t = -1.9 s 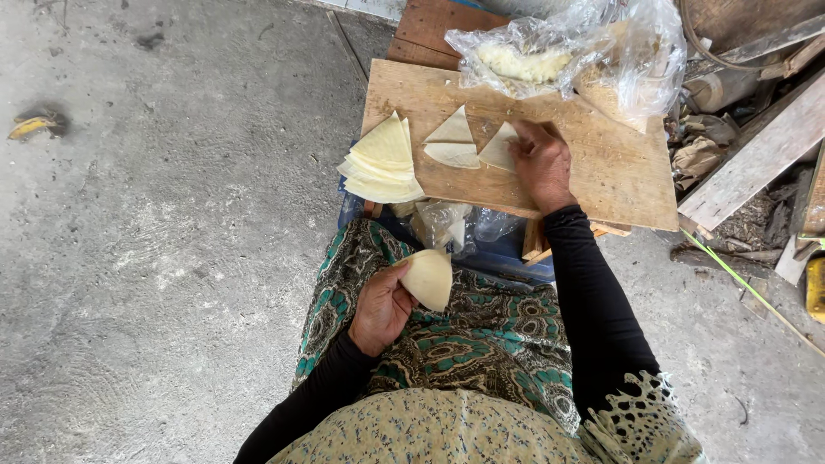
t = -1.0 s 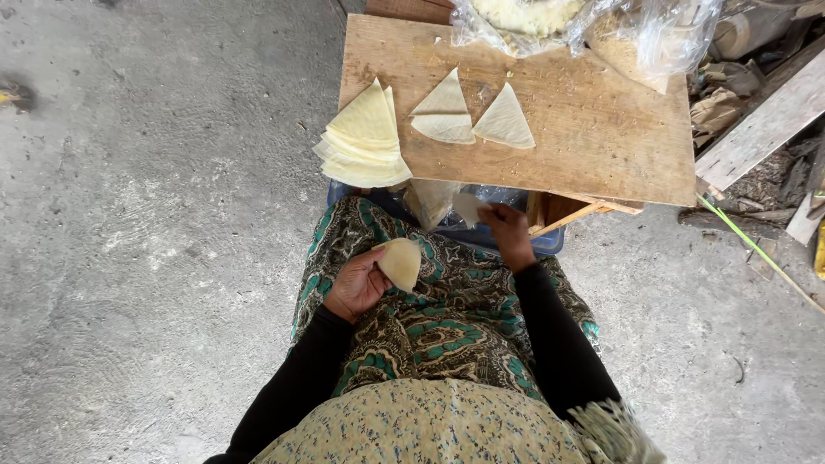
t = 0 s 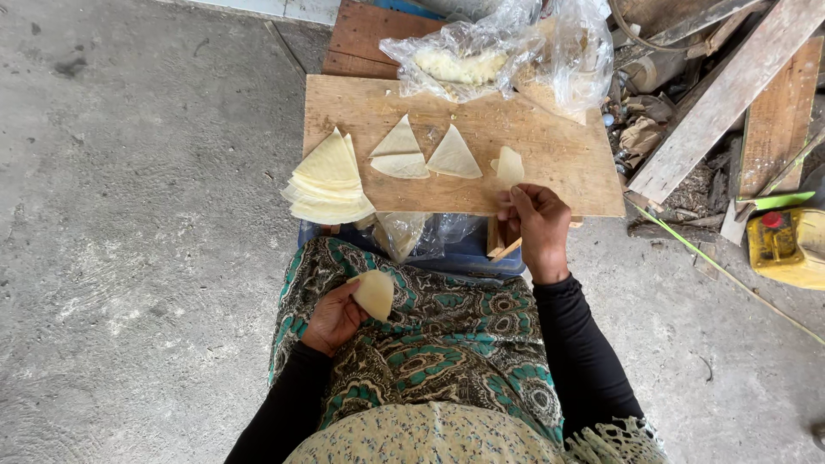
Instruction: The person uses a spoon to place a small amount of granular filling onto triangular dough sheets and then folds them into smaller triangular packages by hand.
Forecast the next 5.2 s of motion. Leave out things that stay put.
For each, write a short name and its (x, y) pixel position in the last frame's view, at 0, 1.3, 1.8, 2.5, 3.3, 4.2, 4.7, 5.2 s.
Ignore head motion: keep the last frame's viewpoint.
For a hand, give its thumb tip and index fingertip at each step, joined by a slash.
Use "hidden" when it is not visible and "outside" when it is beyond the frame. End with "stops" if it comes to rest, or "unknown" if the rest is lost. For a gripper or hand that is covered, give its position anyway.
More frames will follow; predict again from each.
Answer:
small stack of triangular dough sheets: (374, 294) (374, 290) (415, 283) (409, 288) (431, 284) (432, 287) (420, 289) (391, 302)
triangular dough sheet: (509, 168) (503, 142) (499, 165) stops
triangular dough sheet: hidden hidden hidden (512, 222) (544, 178) stops
triangular dough sheet: hidden hidden hidden hidden hidden hidden (444, 274) (522, 138)
left hand: (353, 280)/(370, 276) (353, 277)/(370, 274) (391, 276)/(411, 275) (392, 284)/(400, 281) (407, 274)/(432, 273) (414, 281)/(428, 276) (394, 283)/(402, 276) (368, 293)/(384, 285)
right hand: (517, 191)/(511, 191) (518, 150)/(515, 154) (417, 313)/(424, 287) (540, 216)/(539, 214) (435, 297)/(440, 277) (444, 287)/(440, 276) (461, 275)/(455, 268) (540, 122)/(539, 120)

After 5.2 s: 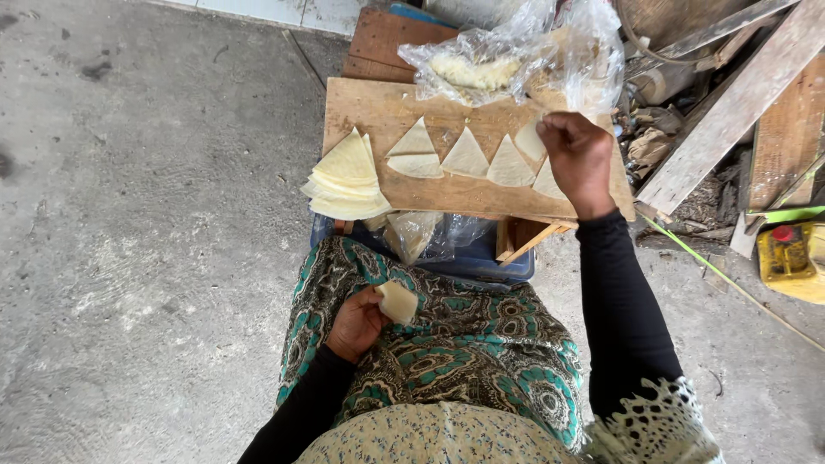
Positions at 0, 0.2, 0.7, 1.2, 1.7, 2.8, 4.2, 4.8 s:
small stack of triangular dough sheets: (397, 302) (392, 298) (399, 297) (432, 283) (436, 282) (441, 283) (437, 289) (436, 293)
triangular dough sheet: (530, 139) (530, 108) (523, 128) stops
left hand: (375, 292)/(390, 284) (371, 287)/(382, 281) (382, 287)/(392, 284) (421, 280)/(432, 278) (434, 286)/(439, 277) (436, 287)/(444, 286) stops
right hand: (547, 126)/(546, 124) (548, 122)/(544, 129) (486, 212)/(484, 204) (449, 287)/(444, 277) (453, 289)/(446, 281) (455, 293)/(454, 282) (449, 299)/(447, 294) (445, 304)/(447, 293)

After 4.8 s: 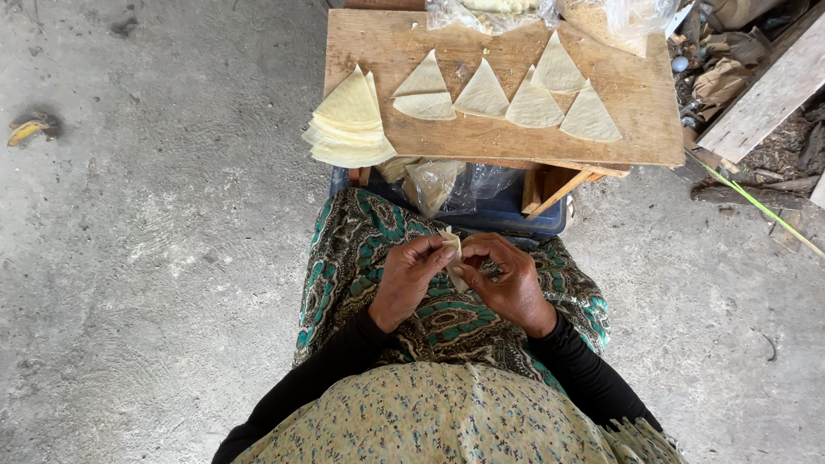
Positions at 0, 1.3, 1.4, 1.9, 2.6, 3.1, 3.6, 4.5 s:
small stack of triangular dough sheets: (452, 255) (454, 250) (453, 251) (452, 259) (421, 234) (405, 256) (454, 246) (421, 267)
triangular dough sheet: hidden hidden hidden hidden (552, 224) (635, 117) (643, 133) (643, 133)
left hand: (448, 252)/(455, 251) (451, 258)/(454, 256) (451, 258)/(455, 255) (439, 251)/(447, 251) (400, 234)/(394, 230) (389, 243)/(383, 244) (446, 247)/(446, 250) (421, 258)/(427, 249)
right hand: (461, 267)/(463, 256) (466, 261)/(464, 254) (466, 260)/(463, 254) (468, 256)/(464, 252) (590, 223)/(587, 219) (637, 126)/(631, 130) (465, 268)/(472, 242) (464, 32)/(460, 19)

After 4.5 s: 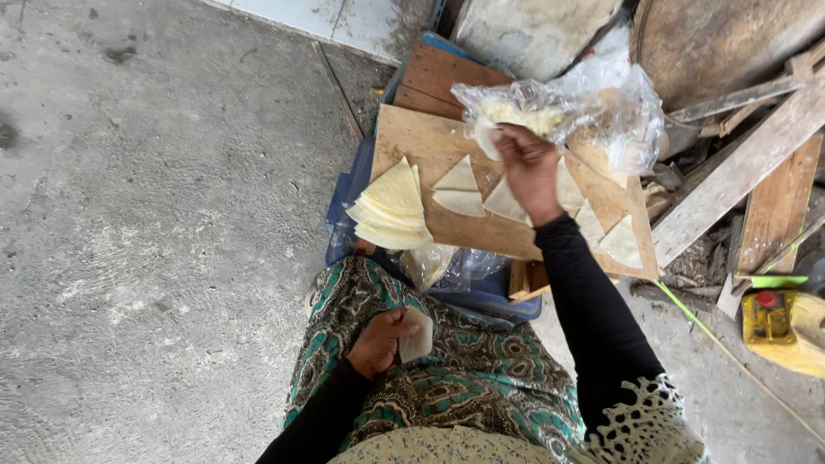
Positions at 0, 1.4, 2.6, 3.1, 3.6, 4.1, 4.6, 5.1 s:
triangular dough sheet: (487, 137) (435, 163) stops
triangular dough sheet: hidden (452, 288) (476, 176) stops
triangular dough sheet with seam: (459, 188) (459, 188) (443, 195) (447, 220) stops
clear plastic bag of pale shredded filling: (521, 113) (521, 113) (521, 113) (521, 113) (513, 124) stops
left hand: (417, 324)/(422, 317) (428, 289)/(431, 281) (415, 309)/(415, 319) (413, 306)/(413, 318) (408, 299)/(413, 303) stops
right hand: (493, 145)/(491, 135) (480, 271)/(476, 263) (460, 217)/(454, 208) (469, 251)/(460, 233) (542, 154)/(526, 135) (531, 151)/(523, 143) (528, 166)/(508, 157) (499, 175)/(481, 152)

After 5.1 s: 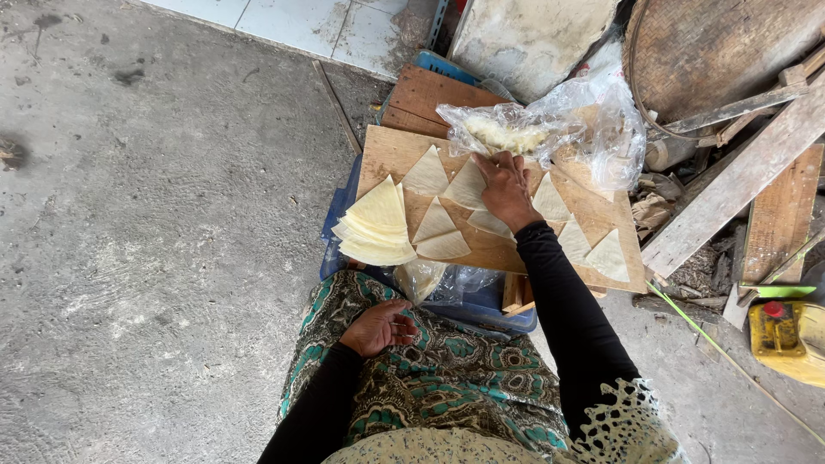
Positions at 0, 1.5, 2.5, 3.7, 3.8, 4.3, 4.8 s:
white plastic spoon: hidden hidden hidden (589, 153) (592, 152) (603, 182) (503, 216)
left hand: (401, 302)/(407, 305) (398, 300)/(402, 304) (389, 296)/(397, 299) stops
right hand: (493, 180)/(475, 157) (507, 216)/(488, 184) (619, 158)/(615, 157) (611, 164)/(607, 161) (616, 167)/(611, 164) (631, 209)/(625, 204) (535, 236)/(530, 228)

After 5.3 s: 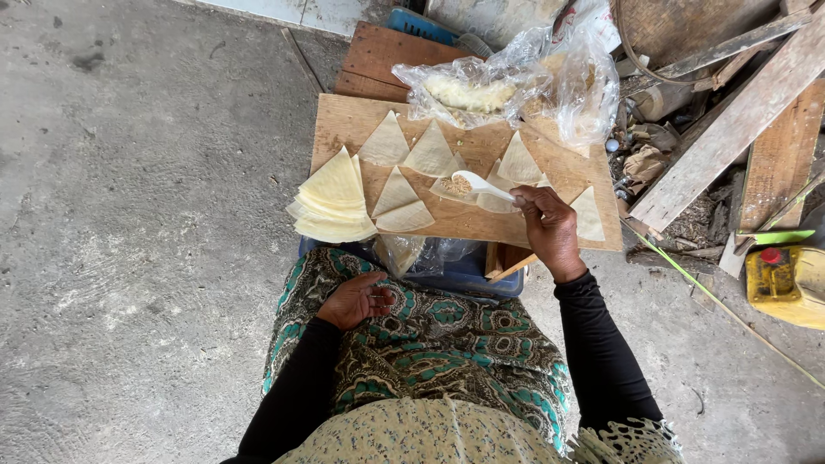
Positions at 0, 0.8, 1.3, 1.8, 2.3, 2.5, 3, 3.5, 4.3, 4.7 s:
white plastic spoon: (481, 184) (476, 143) hidden hidden hidden hidden hidden hidden hidden hidden
left hand: (374, 273)/(384, 275) (382, 278)/(388, 282) (392, 215)/(391, 214) (408, 167)/(401, 169) (412, 163)/(406, 158) (415, 160)/(409, 156) (427, 156)/(424, 139) (426, 163)/(433, 156) (422, 171)/(431, 165) (427, 164)/(427, 162)
right hand: (522, 198)/(515, 191) (519, 171)/(513, 160) (597, 129)/(593, 108) (471, 173)/(473, 170) (464, 170)/(469, 168) (461, 165)/(466, 164) (456, 156)/(447, 152) (448, 179)/(442, 172) (451, 164)/(447, 163) (449, 170)/(442, 164)

